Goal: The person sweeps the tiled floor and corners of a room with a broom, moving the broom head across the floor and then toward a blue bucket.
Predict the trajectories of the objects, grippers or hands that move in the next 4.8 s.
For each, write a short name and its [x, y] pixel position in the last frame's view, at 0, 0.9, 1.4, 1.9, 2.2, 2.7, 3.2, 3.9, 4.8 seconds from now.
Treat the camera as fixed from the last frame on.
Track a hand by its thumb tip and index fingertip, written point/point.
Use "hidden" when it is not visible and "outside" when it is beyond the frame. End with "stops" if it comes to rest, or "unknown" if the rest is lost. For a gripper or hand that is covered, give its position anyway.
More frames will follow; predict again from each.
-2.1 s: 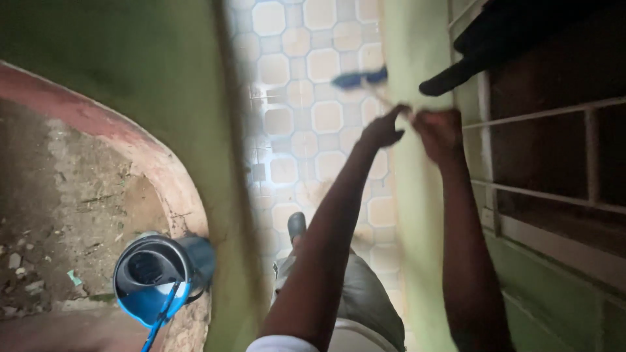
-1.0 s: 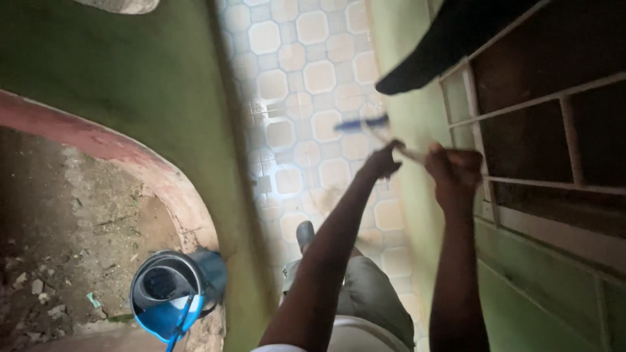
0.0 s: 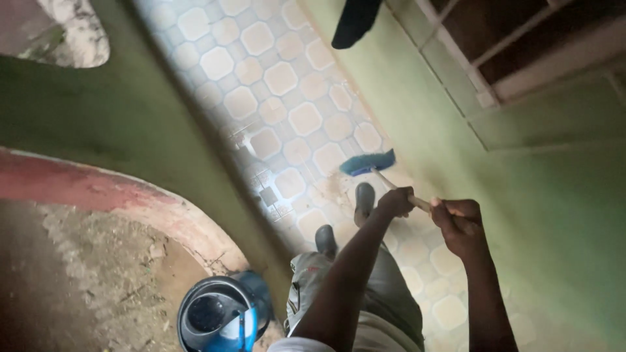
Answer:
blue broom with wooden handle: [378, 173] [422, 224] [478, 271] [426, 244] [430, 290] [348, 216] [358, 266] [256, 201] [210, 203]
left hand: [411, 202]/[411, 199] [430, 247]/[421, 232] [481, 273]/[466, 254] [437, 259]/[435, 245] [437, 282]/[434, 273] [382, 234]/[368, 220] [383, 262]/[379, 250] [305, 216]/[299, 200] [254, 213]/[252, 201]
right hand: [434, 199]/[439, 220] [470, 297]/[476, 312] outside [498, 310]/[497, 320] outside [400, 275]/[407, 283] [379, 320]/[390, 328] [278, 271]/[288, 268] [232, 260]/[238, 258]

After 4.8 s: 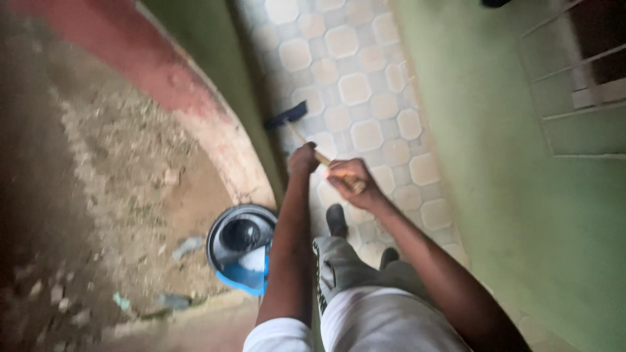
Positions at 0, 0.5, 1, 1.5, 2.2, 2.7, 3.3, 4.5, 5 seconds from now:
blue broom with wooden handle: [293, 129] [346, 224] [379, 252] [403, 317] [377, 345] outside [432, 351] [469, 345] [464, 266]
left hand: [316, 158]/[315, 147] [367, 216]/[365, 216] [388, 245]/[379, 239] [405, 311]/[400, 301] [397, 332]/[391, 324] [399, 340]/[390, 331] [443, 321]/[434, 295] [467, 299]/[463, 288] [479, 270]/[466, 256]
right hand: [326, 179]/[330, 179] [386, 209]/[404, 227] [440, 304]/[444, 309] outside outside outside outside outside [508, 321]/[511, 318]

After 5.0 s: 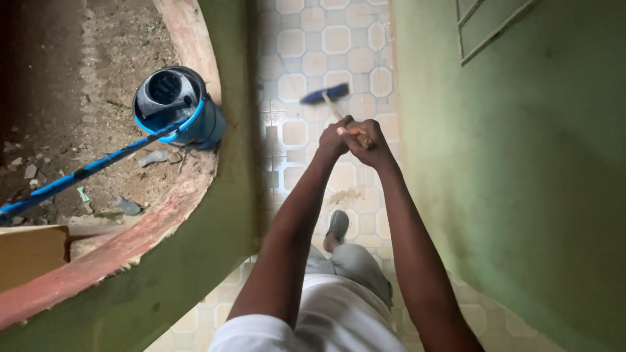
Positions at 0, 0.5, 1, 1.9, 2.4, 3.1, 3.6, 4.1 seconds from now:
blue broom with wooden handle: [330, 102] [351, 159] [380, 97] [399, 100] [381, 170] [398, 127] [386, 194] [374, 208]
left hand: [359, 135]/[353, 126] [371, 182]/[375, 179] [392, 152]/[395, 134] [418, 163]/[419, 143] [388, 202]/[391, 196] [407, 177]/[408, 167] [404, 225]/[402, 221] [387, 251]/[389, 243]
right hand: [341, 132]/[351, 141] [385, 184]/[384, 185] [405, 141]/[403, 146] [432, 152]/[424, 160] [427, 204]/[417, 207] [423, 168]/[417, 178] [454, 229]/[446, 233] [389, 282]/[383, 284]

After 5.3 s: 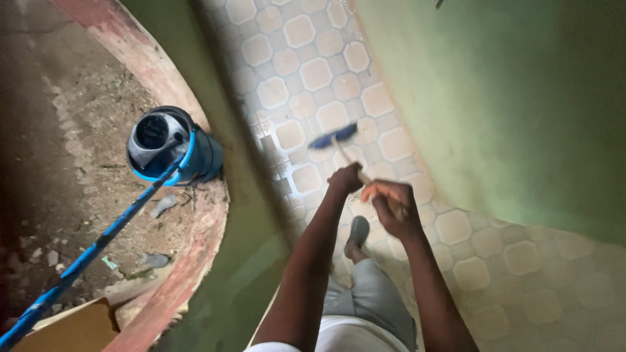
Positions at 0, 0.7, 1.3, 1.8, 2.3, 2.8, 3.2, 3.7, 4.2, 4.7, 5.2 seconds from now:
blue broom with wooden handle: [339, 147] [320, 151] [374, 193] [297, 227] [284, 267] [285, 277] [344, 299] [386, 300] [402, 326] [416, 307] outside
left hand: [363, 184]/[360, 169] [341, 183]/[339, 171] [397, 212]/[401, 207] [326, 250]/[325, 240] [314, 263]/[317, 256] [315, 279]/[314, 272] [360, 293]/[361, 288] [388, 298]/[392, 292] [400, 312]/[404, 304] [408, 312]/[410, 297] outside/[446, 348]
right hand: [376, 195]/[367, 200] [352, 207]/[338, 205] [452, 248]/[435, 248] [317, 306]/[311, 311] outside outside outside outside outside outside outside

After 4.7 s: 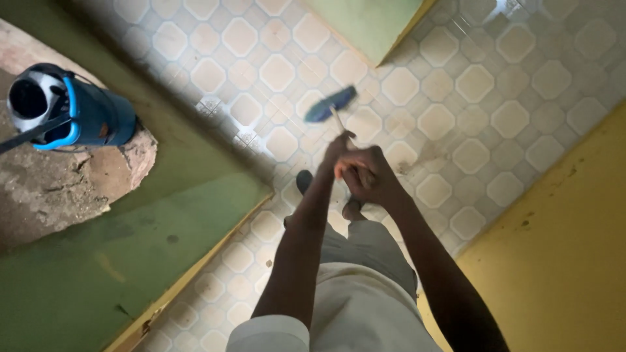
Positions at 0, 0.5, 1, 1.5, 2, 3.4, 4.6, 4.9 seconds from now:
blue broom with wooden handle: [335, 112] [378, 142] [348, 123] [359, 146] [369, 145] [333, 239] [354, 90] [329, 7]
left hand: [356, 148]/[353, 136] [399, 164]/[397, 157] [370, 156]/[366, 148] [368, 163]/[372, 155] [383, 162]/[381, 158] [361, 220]/[360, 216] [375, 70]/[371, 70] [361, 31]/[352, 31]
right hand: [347, 167]/[342, 171] [424, 177]/[415, 182] [384, 174]/[379, 181] [426, 195]/[418, 201] [407, 198]/[408, 203] [398, 315]/[395, 321] [410, 19]/[424, 33] [376, 19]/[393, 28]

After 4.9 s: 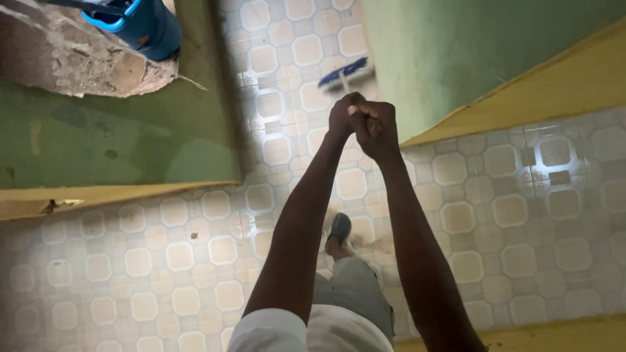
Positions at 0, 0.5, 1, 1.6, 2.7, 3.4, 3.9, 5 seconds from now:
blue broom with wooden handle: [344, 78] [335, 152] [282, 127] [308, 171] [267, 223] [270, 275] [298, 276] outside
left hand: [368, 112]/[363, 107] [360, 170]/[356, 163] [314, 150]/[306, 142] [314, 187]/[313, 187] [286, 227]/[287, 226] [309, 287]/[311, 282] [333, 293]/[333, 281] [275, 320]/[275, 311]
right hand: [354, 110]/[365, 125] [339, 169]/[354, 183] [294, 165]/[303, 171] [268, 184]/[283, 200] [210, 250]/[219, 256] [273, 348]/[273, 344] outside outside

